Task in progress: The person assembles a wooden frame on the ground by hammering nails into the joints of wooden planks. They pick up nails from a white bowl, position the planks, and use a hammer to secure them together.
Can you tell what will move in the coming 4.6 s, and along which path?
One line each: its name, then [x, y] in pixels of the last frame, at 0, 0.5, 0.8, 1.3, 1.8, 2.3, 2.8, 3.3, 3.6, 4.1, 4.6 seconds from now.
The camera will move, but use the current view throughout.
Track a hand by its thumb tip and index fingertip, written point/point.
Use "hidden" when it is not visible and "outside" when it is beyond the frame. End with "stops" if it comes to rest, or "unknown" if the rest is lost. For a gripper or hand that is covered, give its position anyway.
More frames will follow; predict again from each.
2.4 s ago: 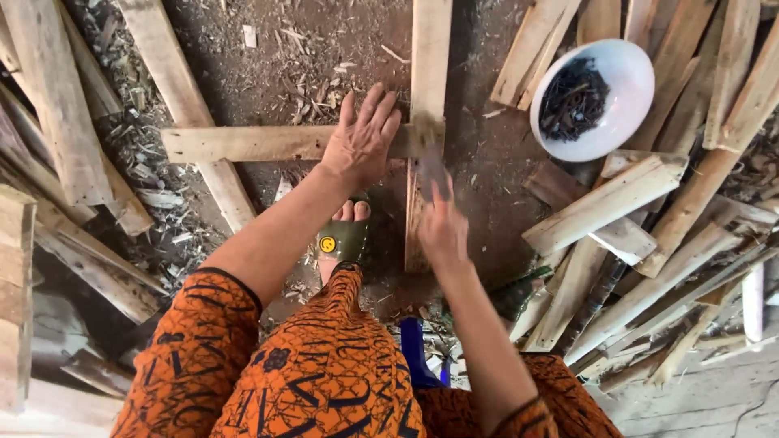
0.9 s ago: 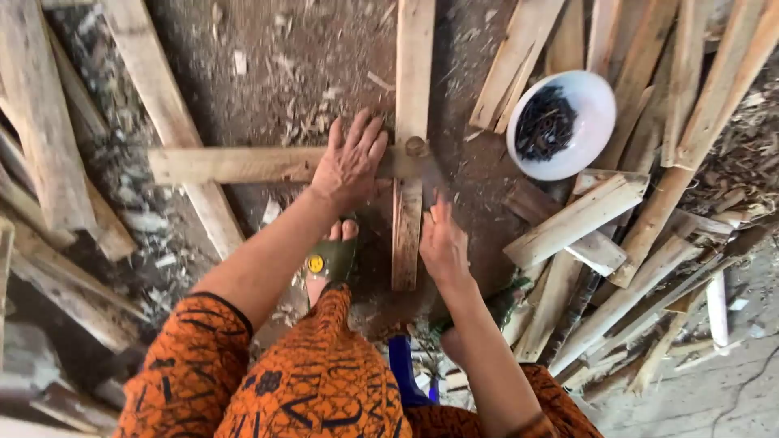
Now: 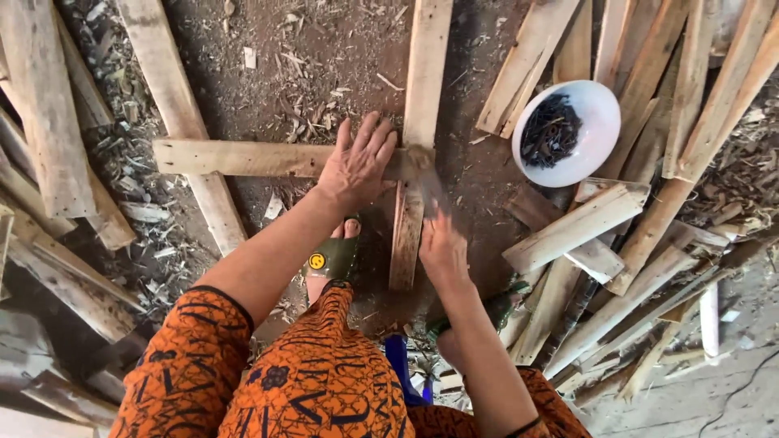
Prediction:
claw hammer with black grip: [435, 209] [600, 322] [567, 312] [564, 287] [604, 324] [562, 279] stops
short wide pale plank: [576, 227] [576, 227] [576, 227] [576, 227] [576, 227] [576, 227] [591, 229] [329, 264] [202, 248] [228, 233] [233, 231]
brown crosspiece plank with nail holes: [292, 161] [292, 161] [292, 161] [292, 161] [292, 161] [292, 161] [292, 161] [292, 161] [292, 161] [322, 143] [321, 147]
long narrow plank with reddish streak: [419, 122] [419, 122] [419, 122] [419, 122] [419, 122] [419, 122] [419, 122] [419, 122] [419, 122] [437, 134] [428, 143]
left hand: [390, 188]/[391, 137] [385, 191]/[410, 158] [304, 218]/[283, 188] [243, 292]/[206, 265] [213, 372]/[190, 350] outside [219, 285]/[137, 242] [224, 272]/[180, 233] [220, 282]/[213, 268] [223, 264]/[216, 250] [229, 261]/[222, 246]
right hand: [427, 228]/[441, 207] [557, 293]/[553, 266] [545, 301]/[542, 283] [548, 302]/[561, 279] [589, 339]/[619, 310] [595, 274]/[606, 259] [611, 215]/[639, 221] [344, 240]/[347, 220] [252, 216]/[256, 190] [407, 178]/[432, 141] [309, 175]/[299, 131]

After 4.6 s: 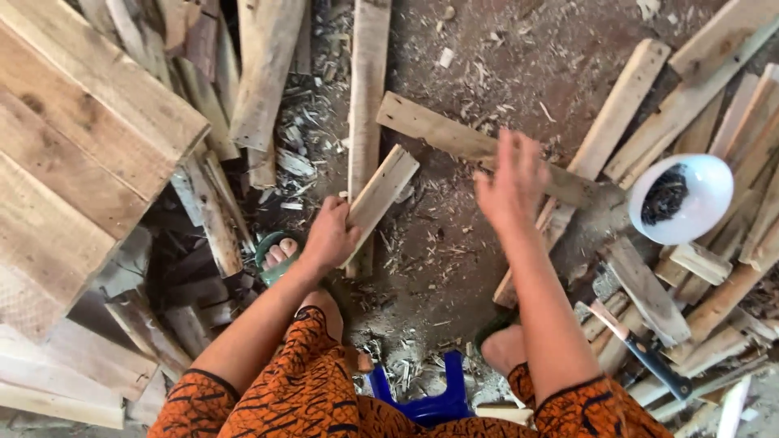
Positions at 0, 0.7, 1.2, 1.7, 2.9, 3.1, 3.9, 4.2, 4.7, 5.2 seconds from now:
short wide pale plank: [376, 203] [376, 166] [389, 206] [388, 203] [380, 200] [379, 199] [378, 199] [376, 202] [378, 205] [386, 196]
long pale plank with grey end: [365, 122] [409, 119] [381, 138] stops
left hand: [359, 230]/[352, 215] [372, 205]/[367, 181] [371, 231]/[368, 225] [348, 257]/[338, 244] [349, 260]/[361, 270] [349, 262]/[363, 271] [338, 257]/[354, 267] [337, 254]/[352, 267] [355, 270]/[354, 275] [411, 216]/[384, 153]
right hand: [480, 171]/[501, 129] [441, 150]/[447, 113] [443, 150]/[454, 113] [392, 220]/[401, 225] [392, 188]/[400, 150] [395, 185]/[406, 145] [398, 182]/[404, 146] [396, 184]/[402, 148] [440, 147]/[453, 103] [442, 148]/[449, 109]

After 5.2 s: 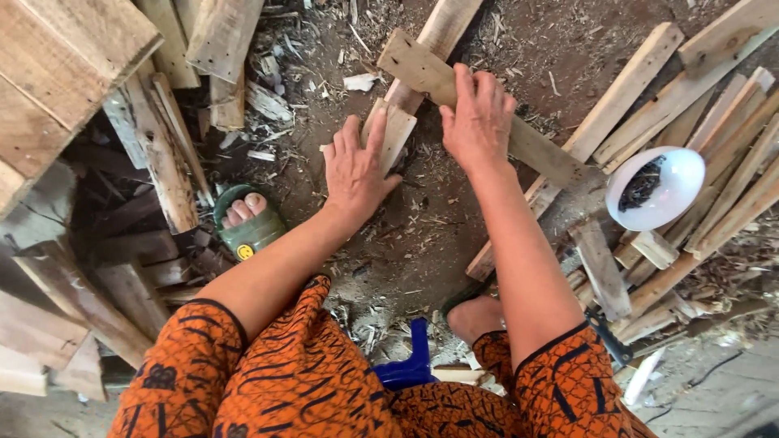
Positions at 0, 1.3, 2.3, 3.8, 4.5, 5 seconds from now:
short wide pale plank: [375, 158] [347, 152] [346, 148] [347, 156] stops
brown crosspiece plank with nail holes: [482, 116] [466, 121] [461, 119] [475, 120] stops
left hand: [399, 183]/[379, 108] [366, 161]/[343, 91] [370, 162]/[342, 91] [343, 155]/[332, 120] [394, 136]/[358, 47] [379, 130]/[353, 60]
right hand: [442, 111]/[458, 66] [423, 123]/[432, 79] [424, 77]/[439, 33] [361, 176]/[370, 155] [422, 82]/[433, 47] [419, 71]/[413, 63]

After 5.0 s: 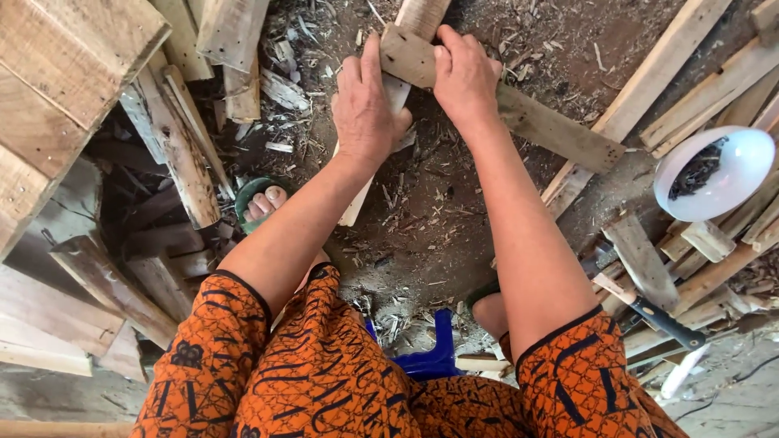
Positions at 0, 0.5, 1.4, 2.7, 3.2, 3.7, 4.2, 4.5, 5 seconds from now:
left hand: [399, 114]/[370, 38] [398, 109]/[370, 52] [396, 111]/[369, 51] [343, 166]/[323, 142] [345, 175]/[336, 147] [348, 173]/[333, 145] [397, 87]/[384, 62] [402, 86]/[391, 73] [400, 77]/[384, 44]
right hand: [442, 47]/[436, 38] [440, 48]/[438, 30] [440, 49]/[440, 28] [420, 217]/[418, 209] [343, 227]/[362, 221] [342, 232]/[367, 224] [471, 117]/[484, 70] [487, 111]/[496, 64] [424, 125]/[425, 95]

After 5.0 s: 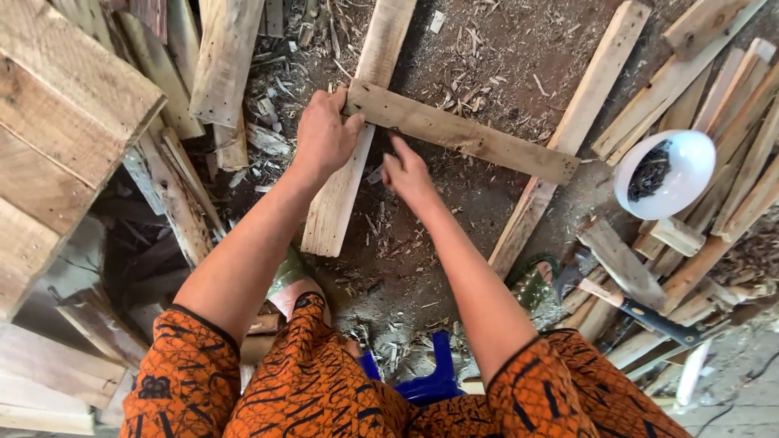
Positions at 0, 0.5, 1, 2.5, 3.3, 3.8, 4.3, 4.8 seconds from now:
white bowl of nails: [665, 174] [665, 174] [665, 174] [665, 174] [665, 174] [665, 174] [649, 168] [652, 78]
left hand: [362, 120]/[346, 95] [355, 112]/[348, 106] [357, 112]/[351, 111] [315, 261]/[336, 204] [326, 274]/[339, 244] unknown
right hand: [391, 158]/[389, 133] [377, 154]/[381, 128] [376, 155]/[381, 128] [416, 125]/[419, 81] outside [650, 340]/[650, 308] [613, 197]/[605, 192] [627, 133]/[632, 102]

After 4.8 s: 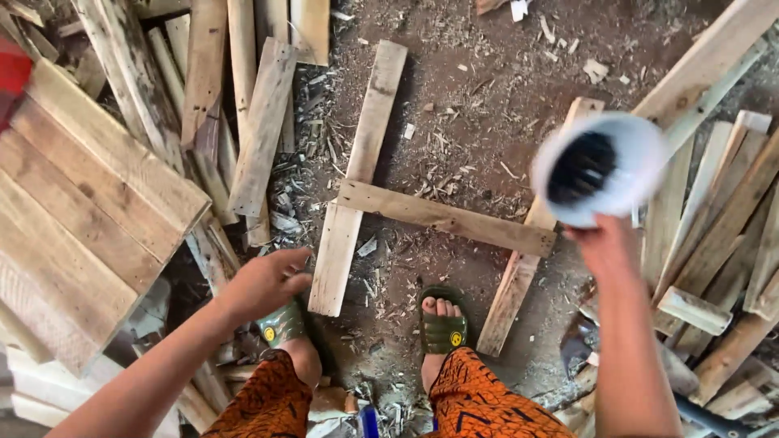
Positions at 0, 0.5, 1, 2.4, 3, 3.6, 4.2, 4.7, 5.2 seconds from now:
claw hammer with black grip: [673, 402] [673, 402] [673, 402] [673, 402] [673, 402] [673, 402] [673, 402] [673, 402] [644, 392]
white bowl of nails: [598, 169] [504, 135] stops
small dark nail: hidden hidden hidden hidden hidden [511, 136] [445, 219] [388, 309] [288, 276]
left hand: [311, 277]/[312, 252] [300, 319]/[302, 293] [306, 333]/[309, 310] [314, 327]/[318, 304] [316, 328]/[320, 305] [317, 329]/[320, 307] [340, 295]/[348, 271] [387, 329]/[399, 323] [290, 289]/[285, 267]
right hand: [583, 217]/[591, 187] [545, 160]/[547, 147] [523, 150]/[517, 143] [519, 128]/[511, 125] [516, 137]/[514, 135] [514, 138]/[508, 138] [459, 193]/[450, 194] [394, 312]/[381, 302] [608, 370]/[608, 363]

